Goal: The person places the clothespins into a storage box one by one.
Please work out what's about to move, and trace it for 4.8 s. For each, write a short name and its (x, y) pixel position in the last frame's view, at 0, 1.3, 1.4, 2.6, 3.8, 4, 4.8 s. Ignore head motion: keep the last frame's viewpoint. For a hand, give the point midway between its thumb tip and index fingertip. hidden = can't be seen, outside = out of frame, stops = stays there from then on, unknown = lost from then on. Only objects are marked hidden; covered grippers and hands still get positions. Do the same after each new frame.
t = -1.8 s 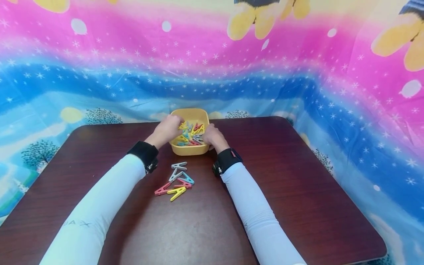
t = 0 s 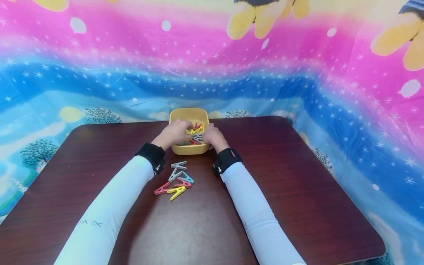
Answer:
gray clothespin: (179, 165) (179, 165) (179, 165) (184, 169) (190, 162) (191, 155) (181, 132)
left hand: (194, 132) (193, 155) (192, 160) (191, 167) (196, 163) (197, 156) (186, 133)

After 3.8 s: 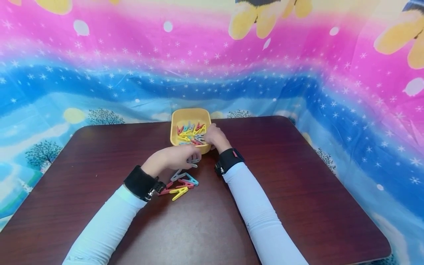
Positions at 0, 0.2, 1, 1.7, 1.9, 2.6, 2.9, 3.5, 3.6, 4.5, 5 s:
gray clothespin: (192, 162) (193, 155) (183, 133) (184, 136) (184, 136) hidden hidden hidden hidden hidden hidden
left hand: (198, 164) (199, 156) (188, 133) (188, 134) (188, 135) (187, 137) (187, 137) (184, 153) (184, 158) (184, 175) (182, 174)

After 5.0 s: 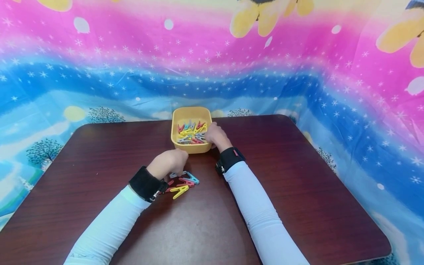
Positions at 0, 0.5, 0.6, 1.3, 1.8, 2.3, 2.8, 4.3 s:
gray clothespin: (176, 174) (178, 172) (179, 172) (186, 166) (191, 157) (189, 131) hidden hidden
left hand: (183, 172) (184, 171) (184, 171) (190, 166) (196, 158) (195, 133) (196, 132) (199, 133)

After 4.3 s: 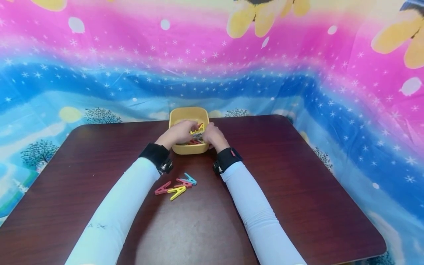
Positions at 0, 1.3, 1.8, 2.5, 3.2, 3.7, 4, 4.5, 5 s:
red clothespin: (162, 189) (162, 189) (162, 189) (161, 190) (163, 187) (164, 183) (165, 183) (165, 181) (171, 176)
left hand: (196, 133) (176, 161) (173, 180) (172, 186) (171, 185) (173, 183) (171, 183) (172, 181) (174, 178)

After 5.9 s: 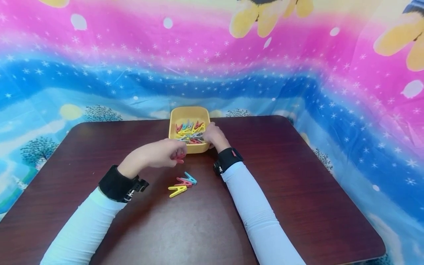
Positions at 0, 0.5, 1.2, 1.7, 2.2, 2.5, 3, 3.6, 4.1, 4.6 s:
red clothespin: (179, 158) (177, 121) (181, 117) (183, 121) (185, 125) stops
left hand: (182, 161) (180, 123) (182, 118) (183, 121) (186, 122) (188, 122) (185, 124) (177, 127) (194, 155) (197, 176)

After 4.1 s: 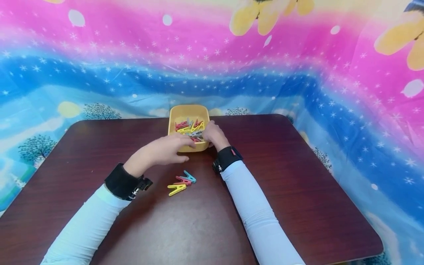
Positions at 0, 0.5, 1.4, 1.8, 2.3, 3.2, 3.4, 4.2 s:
blue clothespin: (189, 177) (189, 177) (191, 174) (191, 173) (191, 173) (192, 172) (193, 170) (187, 130)
left hand: (193, 154) (196, 175) (193, 176) (194, 177) (194, 177) (196, 176) (197, 174) (191, 133)

